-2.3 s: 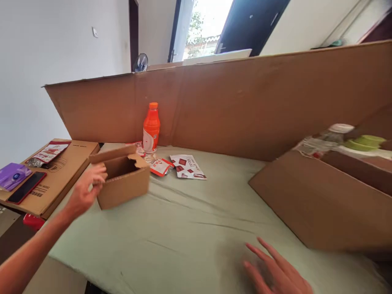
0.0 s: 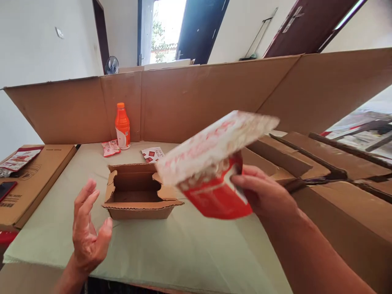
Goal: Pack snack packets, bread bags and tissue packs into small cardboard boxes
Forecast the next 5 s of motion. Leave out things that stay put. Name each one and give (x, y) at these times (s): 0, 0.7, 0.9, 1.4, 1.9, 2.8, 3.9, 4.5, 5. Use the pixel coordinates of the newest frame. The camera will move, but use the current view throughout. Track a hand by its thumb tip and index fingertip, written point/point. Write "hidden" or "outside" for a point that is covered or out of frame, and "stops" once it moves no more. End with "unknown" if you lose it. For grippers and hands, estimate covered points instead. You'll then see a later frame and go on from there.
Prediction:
small cardboard box: (140, 194) (140, 194) (140, 194) (140, 194) (143, 201) (150, 201) (151, 203) (145, 198) (148, 197)
red and white nut snack packet: (214, 167) (182, 258) (198, 285) outside (148, 171) hidden hidden (153, 195) hidden
pink peach jelly packet: (111, 148) (111, 148) (111, 148) (111, 148) (111, 148) (111, 148) (108, 152) (176, 159) (169, 172)
left hand: (105, 217)/(101, 194) (157, 243)/(154, 243) (164, 253)/(171, 246) (180, 273)/(187, 256) (129, 222)/(122, 214) (129, 221)/(139, 203) (142, 223)/(147, 210) (138, 231)/(136, 209) (147, 226)/(147, 212)
right hand: (225, 178)/(220, 184) (213, 216)/(200, 188) (196, 242)/(174, 224) (235, 290)/(192, 279) (153, 178)/(159, 184) (143, 203)/(139, 204) (112, 153)/(114, 151) (195, 147)/(191, 156) (182, 159)/(181, 171)

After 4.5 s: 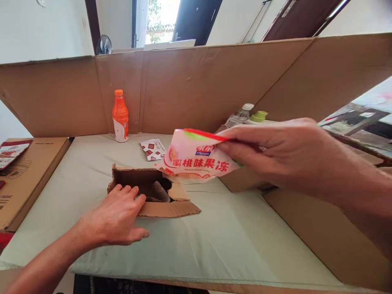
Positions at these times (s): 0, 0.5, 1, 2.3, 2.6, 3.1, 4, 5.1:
pink peach jelly packet: (197, 157) (182, 170) hidden (140, 190) hidden hidden hidden hidden
white packet with dark red squares: (153, 149) (153, 149) (153, 149) (192, 140) (135, 183) (130, 180) hidden hidden
left hand: (145, 231)/(142, 208) (155, 226)/(154, 209) (155, 229)/(156, 209) (143, 233)/(163, 200) (144, 233)/(160, 204) (141, 232)/(154, 207) (143, 232)/(154, 206) (124, 192)/(129, 181)
right hand: (220, 141)/(211, 152) (201, 156)/(196, 168) (125, 191)/(122, 195) (189, 157)/(186, 147) (155, 189)/(146, 187) (146, 184)/(140, 184) unknown

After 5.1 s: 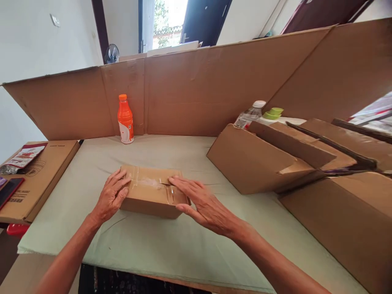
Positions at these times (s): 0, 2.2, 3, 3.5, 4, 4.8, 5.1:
small cardboard box: (152, 191) (325, 224) (325, 224) (325, 224) (325, 224) (235, 227) (175, 226)
left hand: (125, 189)/(131, 180) (168, 252)/(167, 225) (104, 210)/(100, 199) unknown
right hand: (175, 203)/(164, 185) (212, 236)/(208, 220) (164, 260)/(158, 237) (166, 259)/(163, 237) (310, 291)/(302, 271) (261, 245)/(245, 244) (240, 259)/(205, 251)

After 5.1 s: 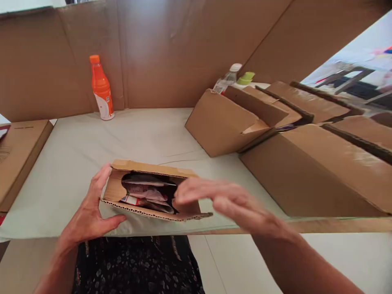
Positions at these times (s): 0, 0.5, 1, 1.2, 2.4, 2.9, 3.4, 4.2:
small cardboard box: (152, 192) (160, 205) (161, 205) (155, 194) hidden (18, 115) stops
small cardboard box: (228, 123) (228, 123) (228, 123) (228, 123) (228, 123) (228, 123) (199, 128) (162, 182)
red and white nut snack packet: (142, 203) (142, 203) hidden hidden (120, 131) (114, 122) stops
white packet with dark red squares: (146, 180) (137, 182) (137, 186) (138, 184) hidden (126, 133) stops
white packet with dark red squares: hidden hidden hidden hidden hidden hidden (202, 113) (140, 176)
left hand: (124, 209)/(115, 172) (127, 224)/(130, 213) (122, 218)/(129, 214) (117, 212)/(100, 170) unknown
right hand: (202, 205)/(174, 206) (157, 206)/(143, 192) (150, 194)/(146, 195) (154, 189)/(152, 199) (119, 129)/(123, 132) (173, 120)/(172, 114) (205, 128)/(201, 132) (155, 184)/(154, 187)

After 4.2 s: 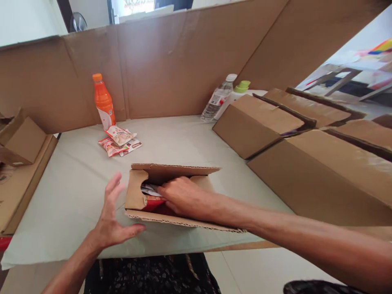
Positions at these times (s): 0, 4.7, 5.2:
small cardboard box: (175, 196) outside outside
small cardboard box: (257, 127) (185, 182) (150, 202)
white packet with dark red squares: (151, 189) (99, 138) (99, 138)
red snack bag: (153, 203) (80, 141) (80, 141)
left hand: (140, 221)/(128, 186) (145, 183)/(145, 144) (117, 222)/(104, 173)
right hand: (167, 198)/(166, 201) (186, 190)/(168, 168) (250, 112)/(252, 73)

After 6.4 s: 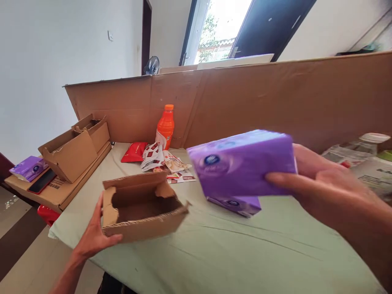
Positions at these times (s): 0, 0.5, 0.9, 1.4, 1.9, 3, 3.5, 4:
small cardboard box: (142, 208) (90, 188) (91, 166) (113, 141) (114, 136) stops
red snack bag: (134, 152) (134, 152) (133, 151) (174, 209) (209, 220) (207, 177) (205, 171) (205, 171)
purple tissue pack: (236, 204) (236, 204) (236, 204) (236, 204) (236, 204) (243, 165) (230, 148) (230, 148)
purple tissue pack: (242, 165) (202, 173) stops
left hand: (122, 235)/(103, 192) (91, 209)/(52, 197) (94, 188)/(55, 177) (116, 151)/(93, 144) (162, 184)/(153, 165) (202, 193)/(204, 177) (207, 193)/(206, 179) (210, 231)/(212, 210)
right hand: (249, 174)/(237, 153) (163, 163)/(160, 161) (134, 160)/(135, 159) (197, 210)/(188, 216) (243, 222)/(230, 225) (250, 173)/(252, 169) (354, 217)/(349, 200) outside

